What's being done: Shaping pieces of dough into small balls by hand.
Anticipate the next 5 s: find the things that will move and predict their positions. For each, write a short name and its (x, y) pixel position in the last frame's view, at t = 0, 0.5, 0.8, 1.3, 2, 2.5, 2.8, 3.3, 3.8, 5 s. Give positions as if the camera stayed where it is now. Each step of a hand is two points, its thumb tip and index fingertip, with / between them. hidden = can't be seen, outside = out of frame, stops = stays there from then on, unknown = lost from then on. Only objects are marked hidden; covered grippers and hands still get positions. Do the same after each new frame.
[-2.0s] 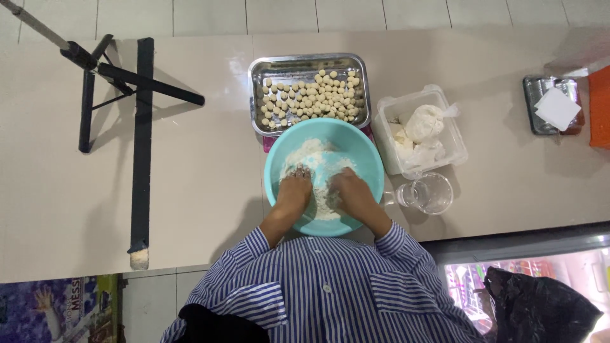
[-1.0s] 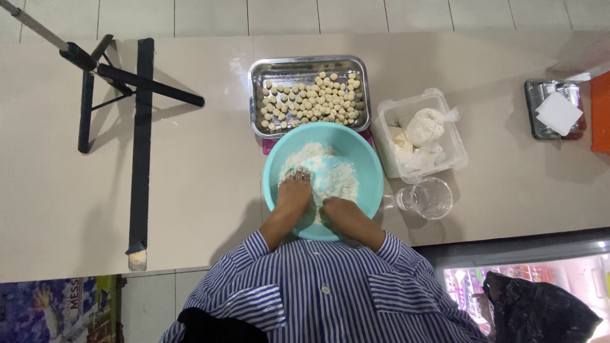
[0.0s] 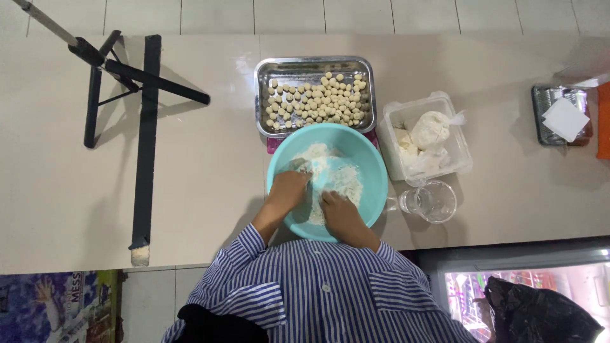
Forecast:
crumbly white flour dough: (321, 198) (320, 196) (324, 208) (322, 214) (317, 203) (321, 198) (311, 193) (311, 193) (311, 193) (316, 199)
left hand: (302, 182)/(308, 174) (300, 195)/(310, 181) (313, 220)/(310, 214) (313, 225)/(306, 224) (299, 198)/(302, 189) (297, 203)/(306, 189) (301, 201)/(306, 190) (302, 203)/(302, 201) (304, 197)/(307, 192) (303, 201)/(308, 195)
right hand: (324, 212)/(323, 200) (331, 205)/(334, 196) (335, 217)/(339, 208) (332, 228)/(329, 224) (338, 225)/(328, 221) (343, 200)/(338, 193) (419, 164)/(411, 159) (404, 145)/(405, 145) (396, 148)/(394, 142) (322, 214)/(320, 207)

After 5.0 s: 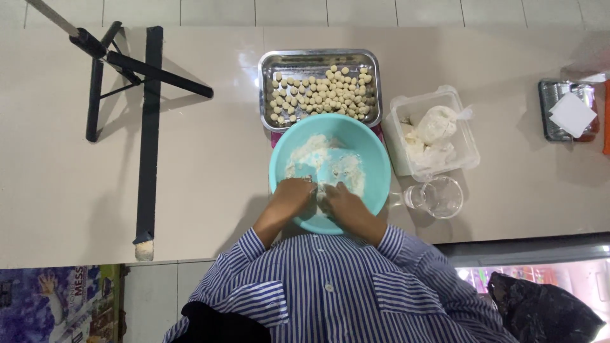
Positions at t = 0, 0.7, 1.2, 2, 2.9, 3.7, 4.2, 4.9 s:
left hand: (307, 196)/(312, 191) (305, 197)/(306, 195) (304, 181)/(312, 169) (306, 196)/(309, 190) (301, 196)/(309, 175) (298, 196)/(302, 180) (301, 194)/(305, 186) (320, 180)/(325, 167)
right hand: (326, 210)/(324, 202) (335, 194)/(333, 179) (339, 201)/(333, 193) (331, 216)/(337, 193) (328, 210)/(323, 191) (336, 229)/(318, 221) (347, 204)/(335, 192) (341, 208)/(327, 198)

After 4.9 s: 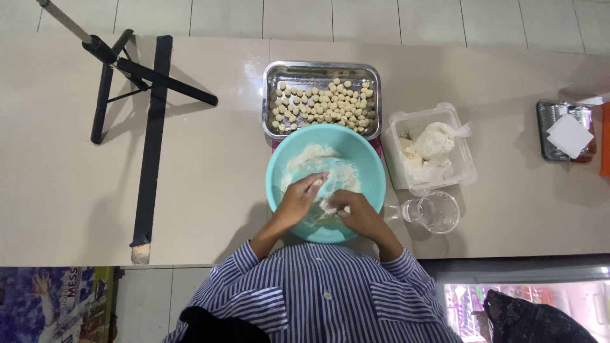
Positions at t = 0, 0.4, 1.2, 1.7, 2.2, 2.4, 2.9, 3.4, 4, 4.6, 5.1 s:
crumbly white flour dough: (322, 198) (319, 193) (319, 190) (318, 190) (319, 189) (328, 191) (336, 192) (324, 201) (326, 195) stops
small pinch of pale dough: hidden hidden hidden hidden (409, 147) (418, 136) (340, 183) hidden hidden hidden hidden
left hand: (321, 187)/(326, 175) (315, 173)/(333, 180) (324, 186)/(331, 178) (320, 184)/(323, 179) (307, 176)/(322, 175) (320, 176)/(337, 174) (327, 175)/(345, 175) (310, 181)/(334, 189) (312, 184)/(326, 183) (307, 183)/(321, 183) (307, 184)/(319, 184)
right hand: (341, 216)/(328, 205) (341, 207)/(337, 194) (424, 155)/(419, 148) (406, 159)/(407, 158) (410, 154)/(410, 144) (423, 142)/(422, 135) (352, 198)/(347, 187) (341, 186)/(336, 178) (333, 189)/(328, 180) (338, 191)/(335, 175) (346, 179)/(331, 176)

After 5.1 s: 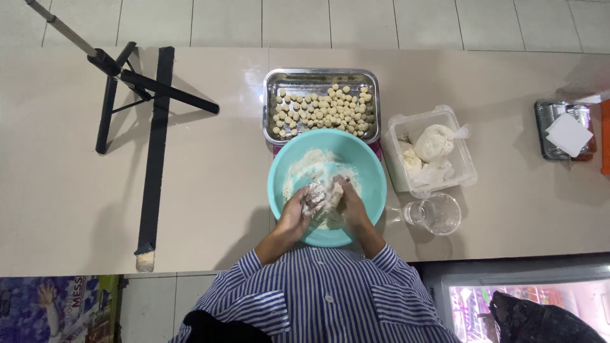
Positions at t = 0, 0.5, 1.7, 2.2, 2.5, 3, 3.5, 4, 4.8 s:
crumbly white flour dough: (324, 198) (323, 200) (323, 196) (321, 190) (319, 193) (312, 196) (314, 201) (316, 200) (314, 191)
left hand: (306, 188)/(318, 188) (303, 187)/(314, 185) (296, 181)/(304, 199) (313, 189)/(313, 177) (311, 193)/(303, 171) (312, 218)/(308, 194) (326, 232)/(316, 222) (321, 230)/(310, 225) (298, 196)/(295, 185)
right hand: (345, 182)/(330, 179) (346, 180)/(334, 184) (339, 187)/(333, 179) (332, 195)/(333, 175) (330, 197)/(326, 185) (319, 193)/(316, 186) (313, 176)/(309, 166) (317, 181)/(309, 171) (334, 195)/(316, 178)

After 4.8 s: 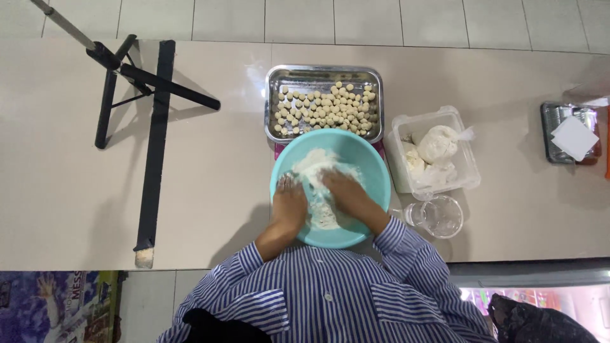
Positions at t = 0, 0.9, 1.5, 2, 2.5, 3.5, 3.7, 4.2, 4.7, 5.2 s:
crumbly white flour dough: (317, 191) (323, 212) (328, 200) (325, 203) (322, 208) (322, 203) (323, 203) (327, 201) (326, 207) (322, 206)
left hand: (301, 195)/(299, 184) (299, 224)/(301, 222) (304, 207)/(315, 189) (305, 211)/(312, 198) (305, 215)/(305, 211) (307, 210)/(309, 199) (306, 212)/(310, 198) (310, 205)/(312, 196) (309, 208)/(312, 199) (312, 210)/(311, 204)
right hand: (338, 196)/(320, 178) (335, 231)/(332, 227) (338, 199)/(334, 178) (333, 210)/(336, 199) (339, 226)/(340, 220) (338, 213)/(337, 197) (335, 208)/(335, 196) (356, 194)/(349, 186) (344, 219)/(347, 216) (330, 224)/(332, 222)

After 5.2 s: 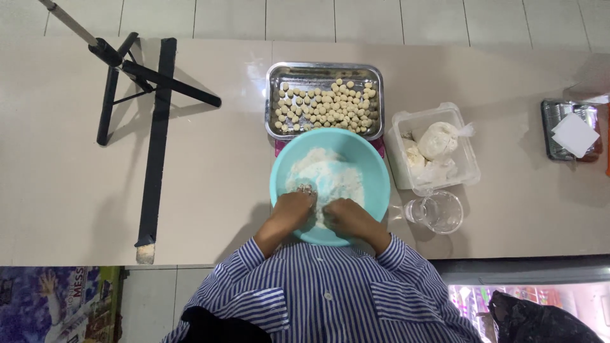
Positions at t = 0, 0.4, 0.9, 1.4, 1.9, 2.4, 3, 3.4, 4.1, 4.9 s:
crumbly white flour dough: (320, 204) (324, 201) (321, 206) (321, 195) (318, 201) (316, 198) (320, 197) (319, 204) (322, 205) (319, 186)
left hand: (311, 207)/(310, 202) (303, 209)/(310, 194) (305, 207)/(312, 198) (299, 207)/(307, 198) (304, 207)/(309, 199) (306, 200)/(306, 197) (302, 201)/(307, 197) (303, 202)/(308, 199) (301, 202)/(308, 197) (311, 167)/(325, 173)
right hand: (329, 222)/(330, 219) (341, 207)/(346, 182) (331, 228)/(334, 226) (334, 192)/(336, 173) (325, 224)/(327, 222) (318, 225)/(312, 217) (330, 219)/(330, 210) (325, 224)/(322, 219) (337, 226)/(333, 222) (349, 192)/(345, 178)

